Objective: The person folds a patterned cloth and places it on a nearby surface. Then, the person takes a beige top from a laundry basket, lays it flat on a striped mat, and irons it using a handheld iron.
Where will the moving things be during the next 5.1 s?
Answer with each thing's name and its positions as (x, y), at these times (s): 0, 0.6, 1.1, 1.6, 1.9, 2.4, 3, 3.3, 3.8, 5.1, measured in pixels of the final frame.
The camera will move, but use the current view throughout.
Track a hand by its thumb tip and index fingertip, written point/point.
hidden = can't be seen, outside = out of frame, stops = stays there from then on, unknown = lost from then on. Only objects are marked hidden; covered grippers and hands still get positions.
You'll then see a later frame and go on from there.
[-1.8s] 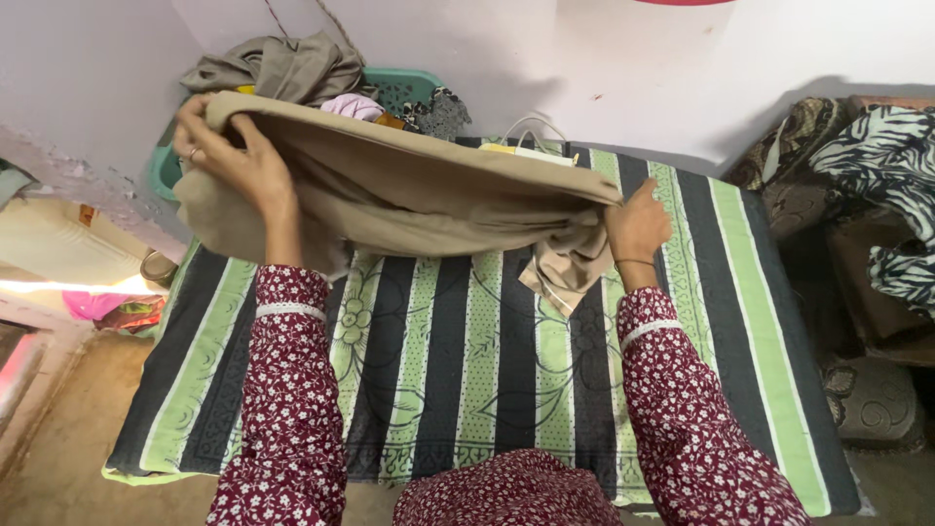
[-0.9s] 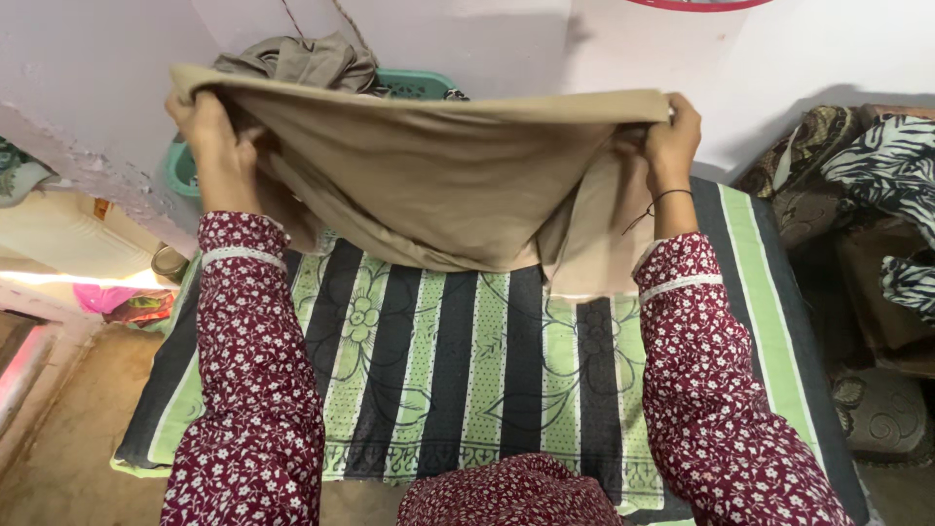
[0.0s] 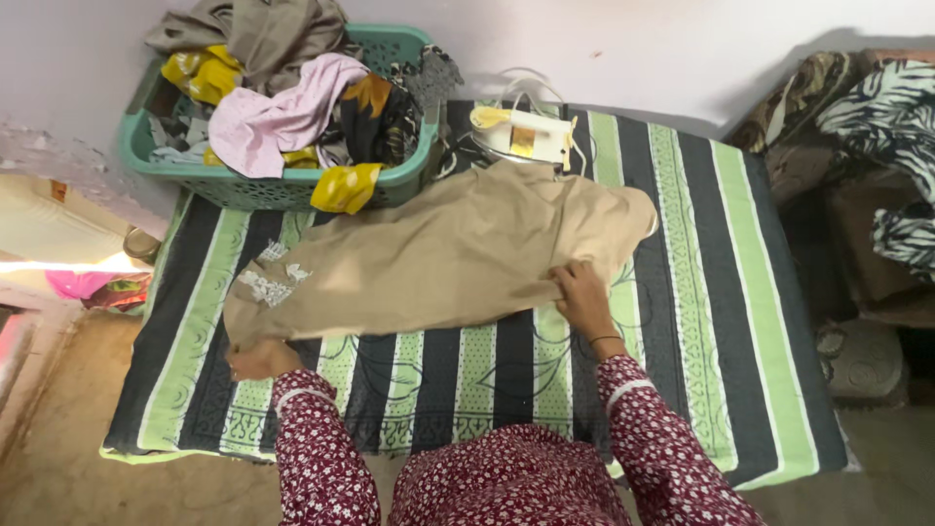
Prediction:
beige top with white lace: (438, 256) (457, 256) (477, 254) (511, 255) (519, 255) (505, 258) (501, 262) (498, 261) (493, 246) (635, 206)
left hand: (245, 338)/(234, 344) (532, 315)/(530, 284) (524, 284)/(521, 269) (535, 280)/(519, 266) (528, 286)/(524, 268) (523, 289)/(523, 276) (520, 288)/(510, 282) (520, 289)/(509, 281) (508, 264)/(490, 265) (583, 262)/(579, 250)
right hand: (558, 295)/(550, 275) (559, 307)/(551, 287) (651, 265)/(656, 249) (709, 270)/(708, 234) (733, 279)/(730, 254) (693, 306)/(690, 283) (685, 325)/(695, 297) (690, 307)/(688, 289) (728, 248)/(720, 248) (834, 267)/(827, 266)

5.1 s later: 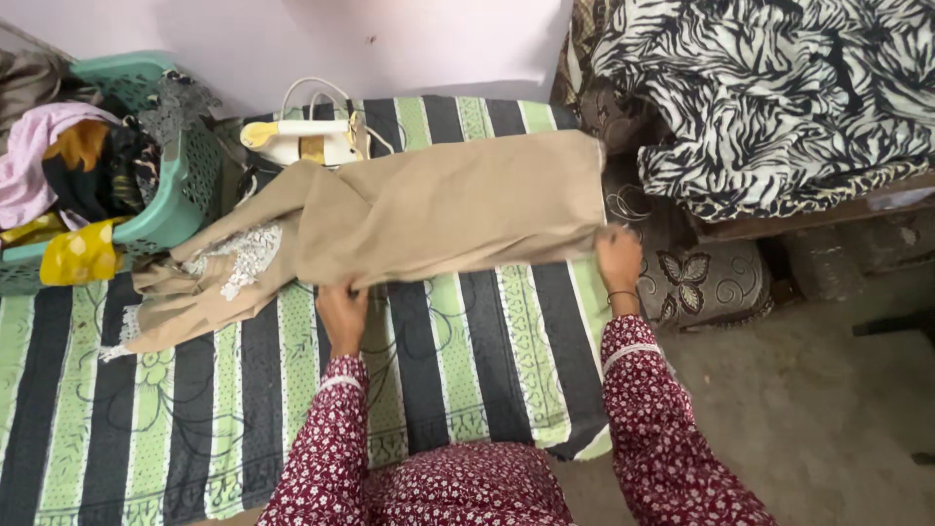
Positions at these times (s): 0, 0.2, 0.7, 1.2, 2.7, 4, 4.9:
beige top with white lace: (402, 216) (404, 230) (400, 237) (418, 282) (432, 302) (339, 326) (353, 330)
left hand: (366, 285)/(359, 274) (365, 311)/(364, 304) (365, 313)/(377, 295) (389, 388)/(395, 377) (306, 360)/(308, 360) outside/(24, 404) (21, 422)/(25, 431)
right hand: (603, 230)/(602, 229) (588, 272)/(586, 267) (581, 309)/(572, 301) (619, 374)/(618, 363) (350, 383)/(352, 379) (315, 411)/(311, 372) (302, 420)/(291, 398)

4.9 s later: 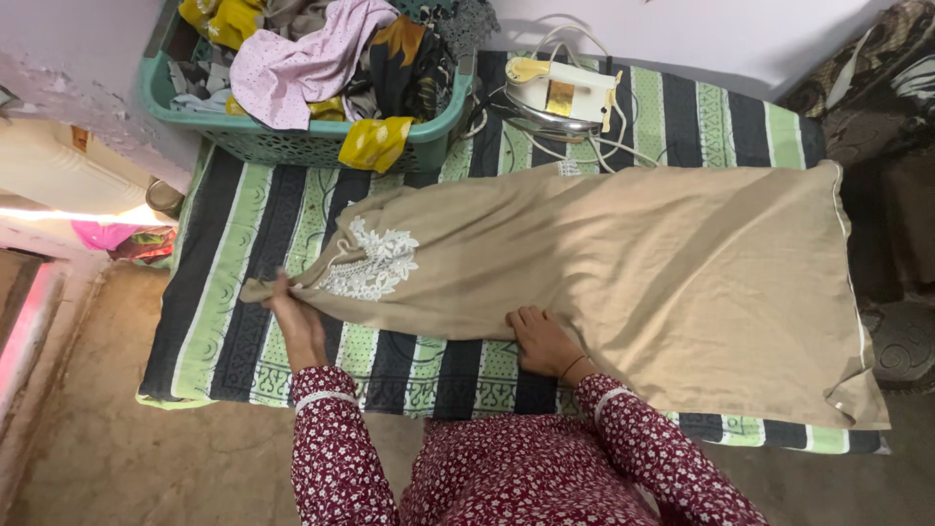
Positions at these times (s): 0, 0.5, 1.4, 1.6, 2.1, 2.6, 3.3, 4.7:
beige top with white lace: (592, 270) (599, 267) (584, 276) (583, 274) (577, 265) (574, 268) (561, 271) (531, 254)
left hand: (285, 273)/(271, 281) (282, 301)/(276, 301) (244, 317)/(258, 307) (251, 298)/(279, 294) (331, 264)/(330, 254) (350, 280)/(351, 270) (236, 328)/(230, 331) (345, 222)/(327, 213)
right hand: (521, 343)/(511, 319) (510, 343)/(509, 328) (480, 363)/(492, 356) (432, 334)/(434, 315) (407, 260)/(396, 260) (415, 238)/(400, 238) (407, 304)/(406, 304) (435, 198)/(430, 167)

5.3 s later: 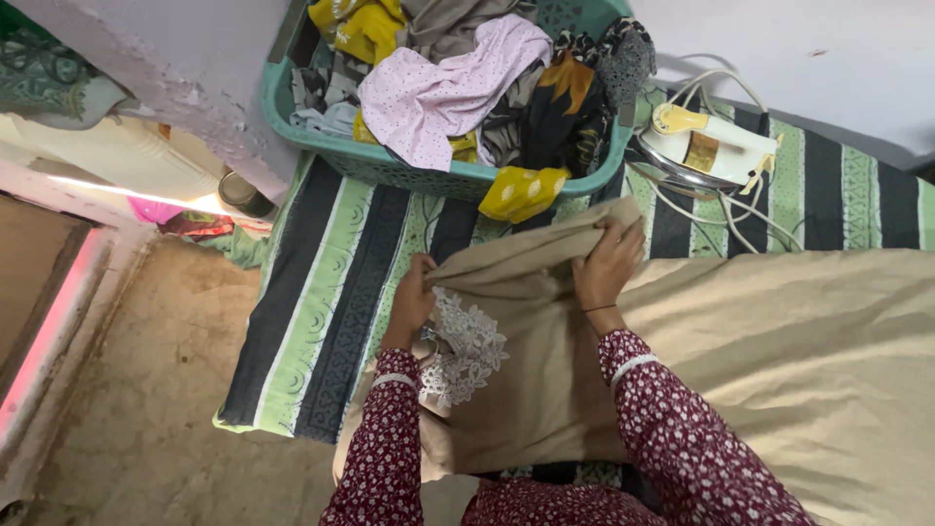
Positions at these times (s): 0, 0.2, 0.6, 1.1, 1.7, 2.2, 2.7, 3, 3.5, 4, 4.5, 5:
beige top with white lace: (665, 343) (675, 338) (610, 357) (646, 342) (640, 331) (668, 348) (655, 330) (624, 319) (604, 323) (616, 347) (648, 351) (669, 355)
left hand: (428, 289)/(430, 263) (419, 275)/(415, 250) (408, 235)/(398, 232) (398, 268)/(366, 266) (379, 345)/(364, 353) (385, 318)/(358, 317) (404, 213)/(407, 219) (369, 193)/(373, 199) (410, 218)/(365, 195) (502, 321)/(480, 281) (626, 371)/(607, 308) (659, 342)/(637, 306)
right hand: (582, 245)/(600, 218) (573, 196)/(573, 175) (480, 165)/(470, 136) (474, 291)/(454, 269) (465, 320)/(461, 312) (542, 288)/(541, 278) (535, 235)/(550, 218) (508, 213)/(515, 208) (485, 247)/(497, 214) (575, 310)/(577, 282) (691, 310)/(696, 283) (730, 260)/(735, 247)

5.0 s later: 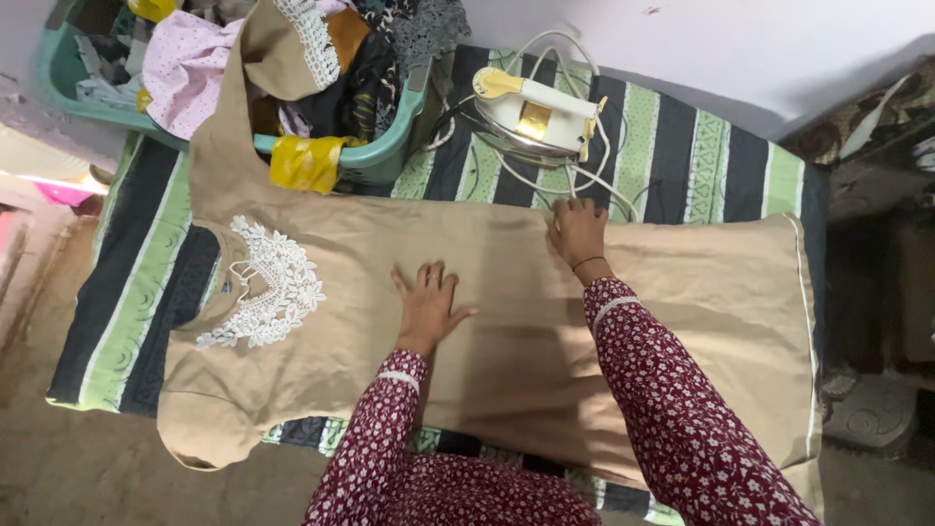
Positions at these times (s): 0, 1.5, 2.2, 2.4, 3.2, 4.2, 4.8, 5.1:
beige top with white lace: (489, 321) (487, 320) (503, 304) (504, 308) (513, 295) (506, 269) stops
white and yellow iron: (535, 117) (535, 117) (535, 117) (535, 117) (535, 117) (535, 117) (529, 79) (529, 84)
left hand: (475, 310)/(454, 275) (501, 227)/(507, 210) (520, 175)/(510, 169) (522, 176)/(513, 169) (523, 153)/(522, 140) (547, 192)/(532, 158) (543, 231)/(516, 163) (540, 234)/(516, 162)
right hand: (552, 224)/(555, 210) (601, 215)/(609, 209) (636, 201)/(654, 192) (663, 212)/(678, 191) (775, 172)/(786, 171) (638, 79)/(646, 58) (506, 66)/(525, 56) (500, 67)/(525, 61)

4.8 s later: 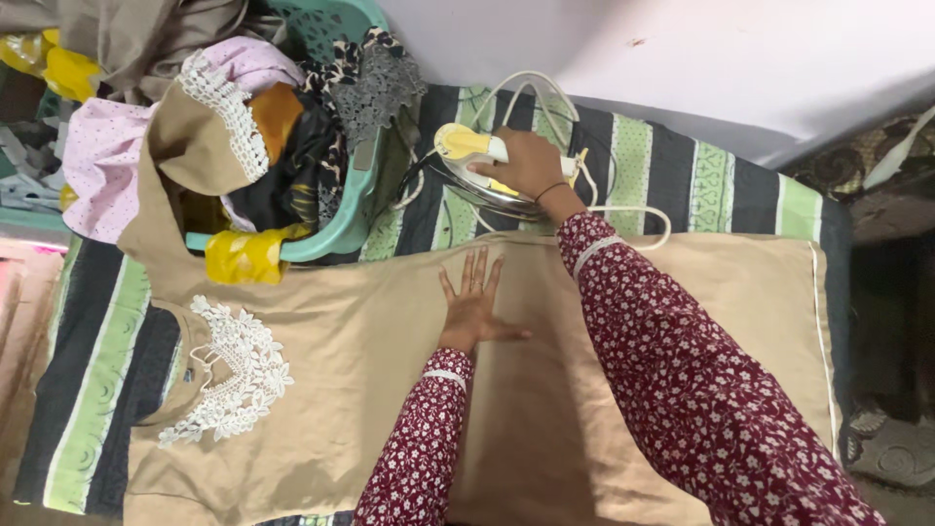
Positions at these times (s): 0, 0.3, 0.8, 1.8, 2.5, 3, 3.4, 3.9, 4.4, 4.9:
white and yellow iron: (504, 165) (505, 169) (527, 177) (696, 322) (748, 354) (744, 343) (740, 336) (746, 329) (769, 290) (758, 323)
white iron power cord: (599, 207) (599, 207) (599, 207) (599, 207) (599, 207) (593, 183) (679, 150) (635, 186) stops
left hand: (528, 341)/(494, 259) (523, 347)/(494, 259) (522, 347)/(495, 256) (518, 347)/(487, 256) (527, 333)/(491, 248) (599, 198)/(580, 204) (718, 206)/(678, 137) (636, 360)/(623, 307) (633, 373)/(621, 308) (632, 391)/(614, 310)
right hand: (472, 169)/(495, 151) (466, 167)/(496, 153) (483, 167)/(514, 159) (682, 312)/(715, 306) (762, 334)/(781, 349) (759, 326)/(771, 322) (764, 315)/(790, 328) (778, 305)/(804, 327) (806, 260)/(830, 285) (797, 301)/(818, 321)

